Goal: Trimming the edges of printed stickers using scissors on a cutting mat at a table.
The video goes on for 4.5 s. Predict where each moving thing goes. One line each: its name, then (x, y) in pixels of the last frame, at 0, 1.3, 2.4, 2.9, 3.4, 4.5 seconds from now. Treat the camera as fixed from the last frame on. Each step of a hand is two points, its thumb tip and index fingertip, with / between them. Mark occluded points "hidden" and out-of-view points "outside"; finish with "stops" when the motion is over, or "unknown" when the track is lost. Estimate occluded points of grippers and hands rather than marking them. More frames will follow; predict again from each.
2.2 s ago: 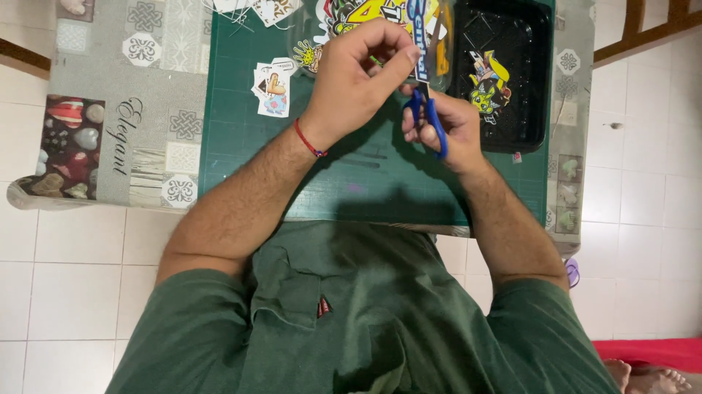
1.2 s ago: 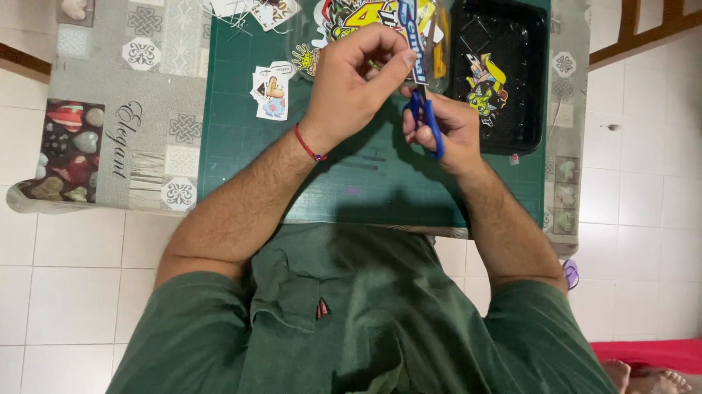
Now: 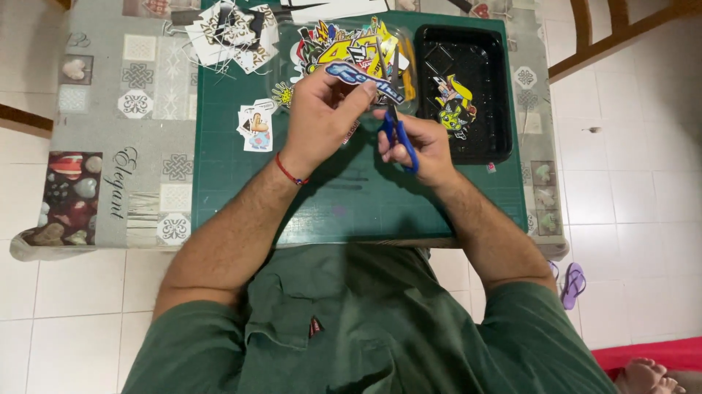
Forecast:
long blue logo sticker: (365, 80) (364, 72) (366, 65) (371, 64) (377, 65) (375, 71)
left hand: (372, 86)/(372, 86) (369, 77)/(366, 79) (363, 74)/(360, 64) (364, 76)/(363, 59) (367, 83)/(354, 66) (373, 87)/(358, 69)
right hand: (392, 151)/(378, 115) (388, 148)/(377, 112) (379, 146)/(370, 118) (381, 143)/(372, 114) (389, 148)/(375, 115) (388, 145)/(372, 125)

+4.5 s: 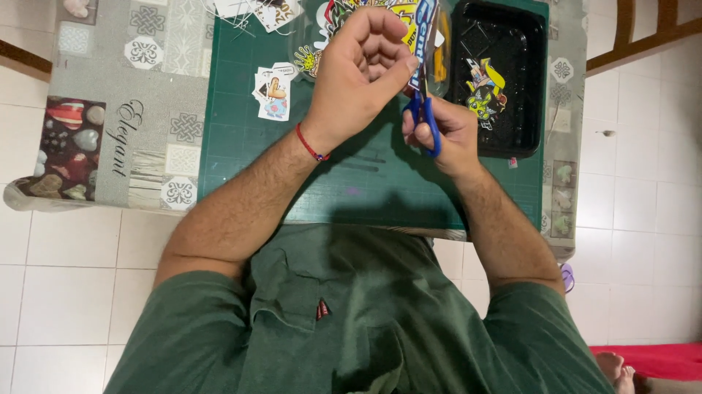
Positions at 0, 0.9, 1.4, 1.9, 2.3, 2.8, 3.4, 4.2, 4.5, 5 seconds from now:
long blue logo sticker: (421, 42) (416, 45) (416, 52) (416, 52) (414, 53) (416, 57) (419, 58) (415, 58) (416, 59) (418, 77)
left hand: (415, 61)/(403, 37) (409, 59)/(402, 31) (414, 54)/(405, 67) (411, 53)/(406, 66) (409, 52)/(404, 65) (413, 58)/(406, 71) (417, 61)/(407, 77) (411, 59)/(406, 70) stops

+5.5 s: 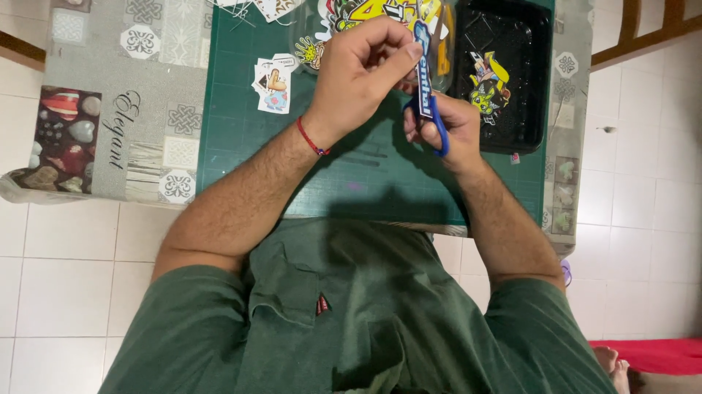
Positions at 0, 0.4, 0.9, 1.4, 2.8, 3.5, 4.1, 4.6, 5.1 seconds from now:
long blue logo sticker: (423, 69) (431, 67) (433, 68) (428, 64) (427, 54) (435, 58) stops
left hand: (419, 48)/(411, 61) (423, 50)/(414, 61) (421, 50)/(412, 62) (419, 46)/(411, 56) (418, 36)/(417, 42) (430, 32)/(427, 36) stops
right hand: (425, 128)/(406, 112) (426, 126)/(409, 100) (427, 124)/(410, 98) (420, 122)/(409, 89) (413, 115)/(415, 83) stops

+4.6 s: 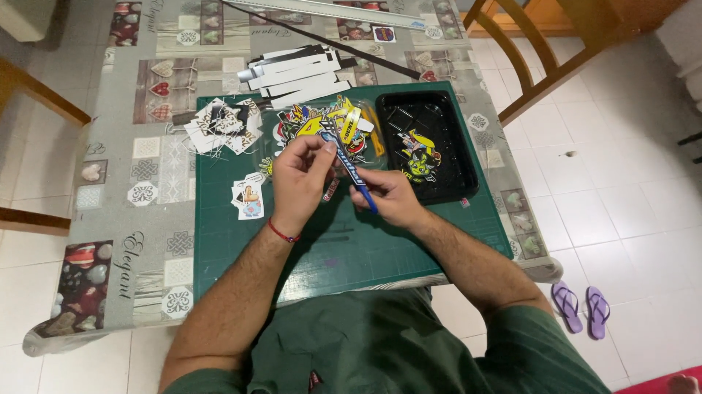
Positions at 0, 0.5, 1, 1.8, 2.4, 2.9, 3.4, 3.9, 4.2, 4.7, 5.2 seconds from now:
long blue logo sticker: (343, 159) (342, 158) (346, 164) (342, 166) (335, 170) (334, 175) (333, 176) (338, 177) (341, 176) (343, 175) (335, 152)
left hand: (332, 144)/(333, 149) (329, 144)/(334, 147) (336, 148)/(340, 154) (335, 149)/(337, 156) (329, 151)/(332, 158) (333, 156)/(330, 167) (332, 155)/(328, 168) (337, 157)/(333, 171) (339, 158)/(335, 171) (339, 157)/(336, 169) (329, 150)/(329, 154)
right hand: (350, 198)/(345, 171) (347, 198)/(343, 172) (355, 197)/(344, 171) (356, 196)/(351, 197) (360, 198)/(348, 188) (363, 201)/(347, 177) (364, 202)/(348, 177) (360, 202)/(352, 199) (361, 201)/(353, 200) (360, 201)/(355, 202) (362, 196)/(349, 171)

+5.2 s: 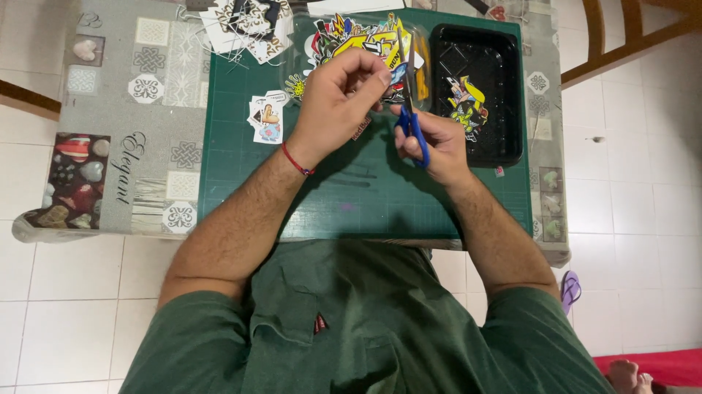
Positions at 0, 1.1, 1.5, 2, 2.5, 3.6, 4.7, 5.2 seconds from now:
left hand: (387, 75)/(385, 81) (388, 81)/(385, 92) (385, 82)/(381, 97) (393, 84)/(392, 86) stops

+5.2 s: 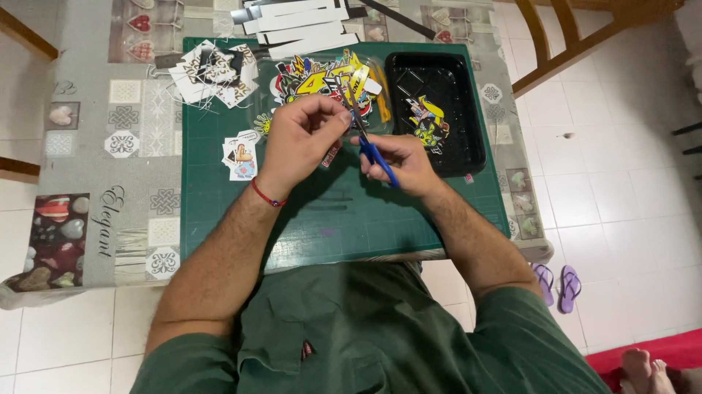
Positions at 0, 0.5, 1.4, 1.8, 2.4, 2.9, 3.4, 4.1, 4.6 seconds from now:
long blue logo sticker: (352, 118) (351, 118) (351, 130) (338, 151) (345, 150) (345, 146) (350, 118) (322, 106) (318, 89)
left hand: (347, 115)/(348, 116) (348, 115)/(349, 115) (351, 118)/(354, 119) (351, 117)/(353, 120) (352, 119)/(355, 121) (358, 124)/(353, 124) (353, 124)/(350, 114) (338, 104)/(332, 100) (330, 100)/(319, 98)
right hand: (367, 171)/(354, 141) (366, 171)/(353, 140) (375, 171)/(352, 140) (376, 169)/(355, 157) (372, 168)/(357, 157) (373, 166)/(356, 149) (376, 162)/(358, 133) (373, 163)/(357, 134) (368, 166)/(354, 138)

